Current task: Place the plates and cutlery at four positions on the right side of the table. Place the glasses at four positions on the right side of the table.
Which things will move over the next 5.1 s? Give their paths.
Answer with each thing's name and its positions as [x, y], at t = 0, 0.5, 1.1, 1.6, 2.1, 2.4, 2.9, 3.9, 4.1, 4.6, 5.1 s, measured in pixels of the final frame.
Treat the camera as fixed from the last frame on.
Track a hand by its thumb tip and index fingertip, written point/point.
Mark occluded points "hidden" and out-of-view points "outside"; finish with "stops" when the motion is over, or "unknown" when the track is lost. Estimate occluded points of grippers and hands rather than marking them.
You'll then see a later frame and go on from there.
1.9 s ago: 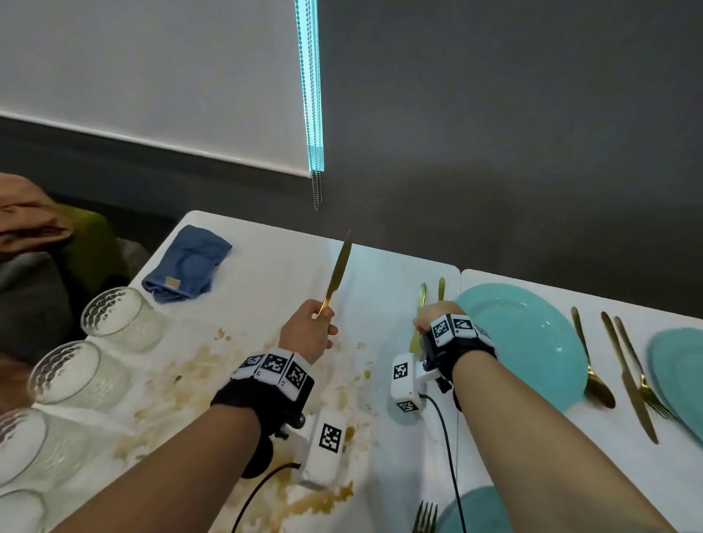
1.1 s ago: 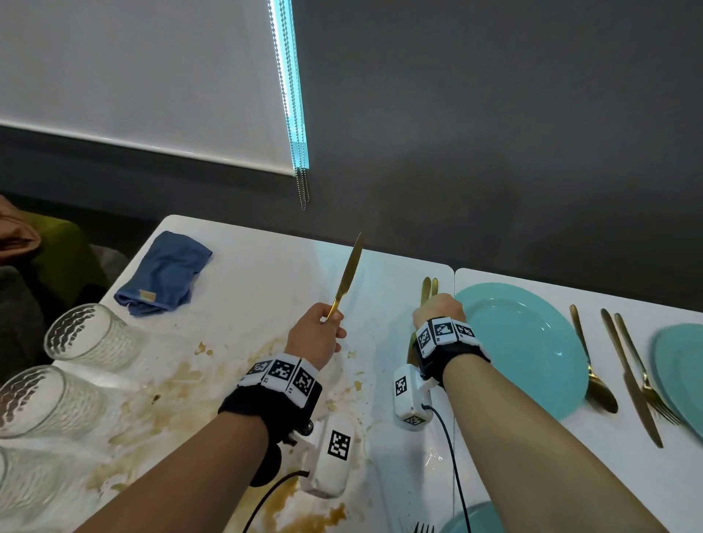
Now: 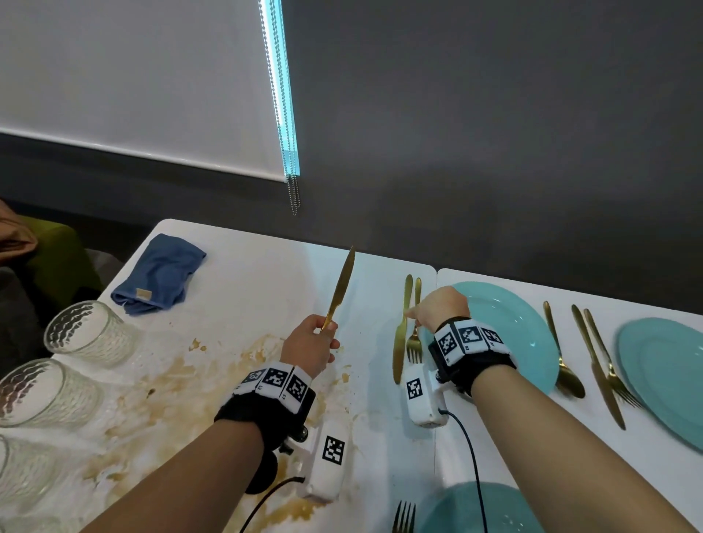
gold knife: [338, 296] [343, 376] [334, 529] outside outside outside outside outside outside outside outside
left hand: [328, 318]/[335, 324] [317, 406]/[336, 415] outside [273, 531]/outside [252, 514]/[254, 506] [251, 511]/[251, 503] [253, 507]/[252, 498] [256, 508]/[256, 503] [260, 512]/[263, 504] [229, 483]/[230, 472] outside
right hand: [405, 308]/[423, 314] [367, 424]/[370, 406] outside outside outside outside outside outside outside outside/[349, 497] outside/[153, 497]

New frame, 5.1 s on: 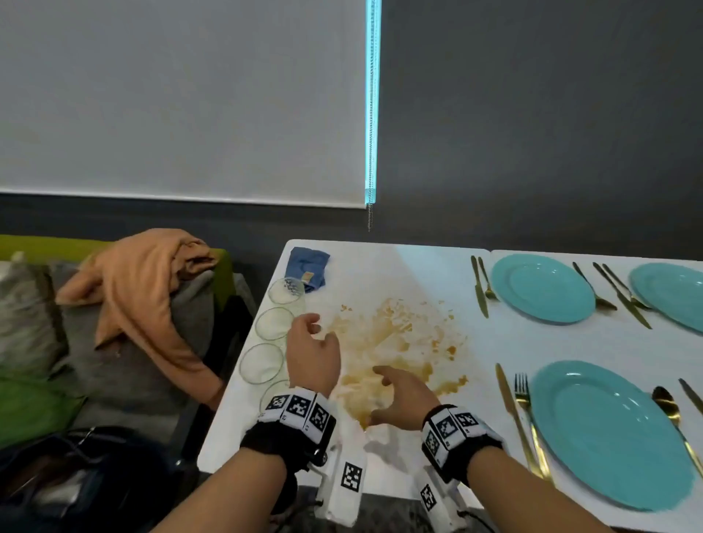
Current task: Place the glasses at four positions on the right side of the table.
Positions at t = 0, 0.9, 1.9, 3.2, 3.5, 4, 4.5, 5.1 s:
clear textured glass: [277, 398] [285, 414] [372, 360] outside outside outside outside outside
clear textured glass: [264, 366] [259, 369] [319, 354] [626, 272] [639, 279] [642, 286] [637, 288] [652, 300]
left hand: [327, 330]/[317, 314] [270, 397]/[238, 359] [333, 380]/[314, 338] [657, 291]/[619, 264] [670, 296]/[633, 271] [678, 301]/[643, 275] [678, 303]/[641, 276] [698, 316]/[662, 287]
right hand: [361, 419]/[373, 364] [271, 449]/[298, 383] [354, 390]/[377, 349] outside outside outside outside outside

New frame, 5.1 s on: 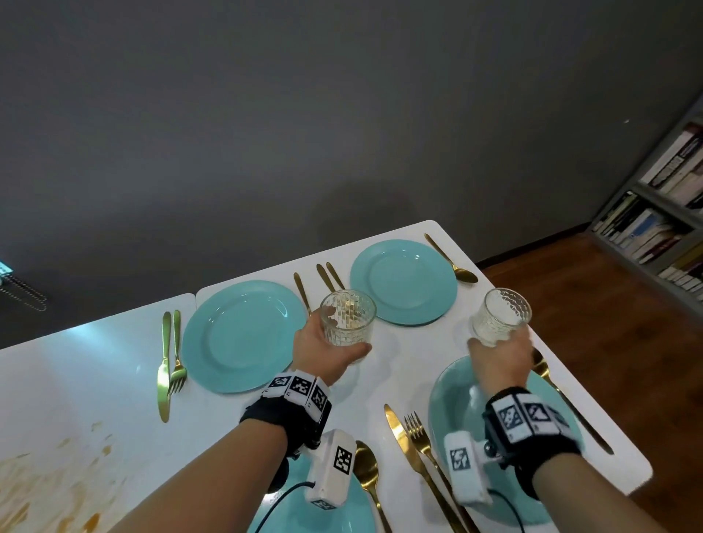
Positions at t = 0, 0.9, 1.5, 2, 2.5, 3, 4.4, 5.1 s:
clear textured glass: [347, 318] [400, 354] [414, 349] [419, 346] [424, 342] stops
left hand: [367, 345]/[337, 311] [380, 395]/[331, 340] [348, 375]/[309, 343] [334, 381]/[294, 350] [212, 429]/[180, 384] outside outside outside
right hand: [472, 337]/[516, 321] [384, 378]/[404, 338] [392, 370]/[420, 338] [396, 380]/[447, 334] [372, 385]/[432, 354] outside outside outside

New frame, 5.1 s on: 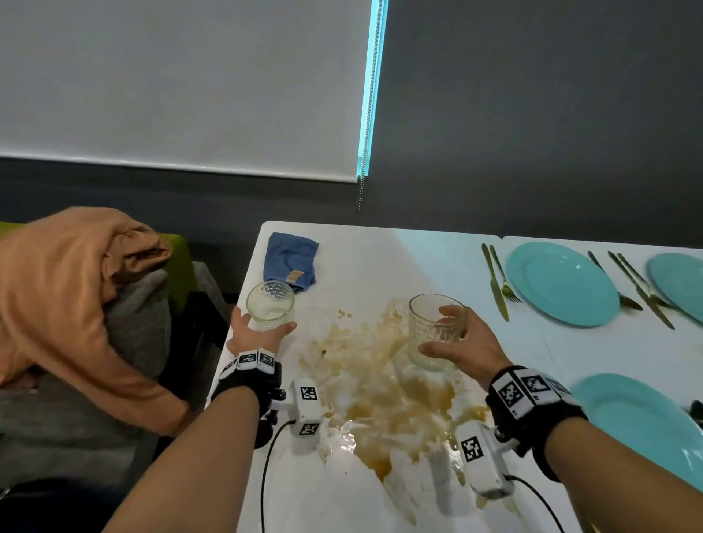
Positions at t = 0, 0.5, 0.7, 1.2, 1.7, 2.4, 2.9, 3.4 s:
clear textured glass: [435, 330] [504, 346] [562, 345] [677, 345] [674, 348] stops
clear textured glass: [270, 307] [302, 301] [359, 291] [543, 307] [570, 327] [581, 335] [583, 338] [577, 340]
left hand: [293, 321]/[236, 308] [324, 315]/[287, 303] [383, 307]/[345, 290] [583, 333]/[528, 302] [601, 352]/[559, 317] [608, 359]/[568, 322] [610, 364]/[570, 325] [604, 366]/[562, 328]
right hand: [419, 348]/[439, 310] [489, 364]/[509, 329] [546, 360]/[567, 329] [663, 353]/[690, 333] [659, 360]/[686, 339] [661, 366]/[690, 343] [666, 377]/outside [669, 378]/outside

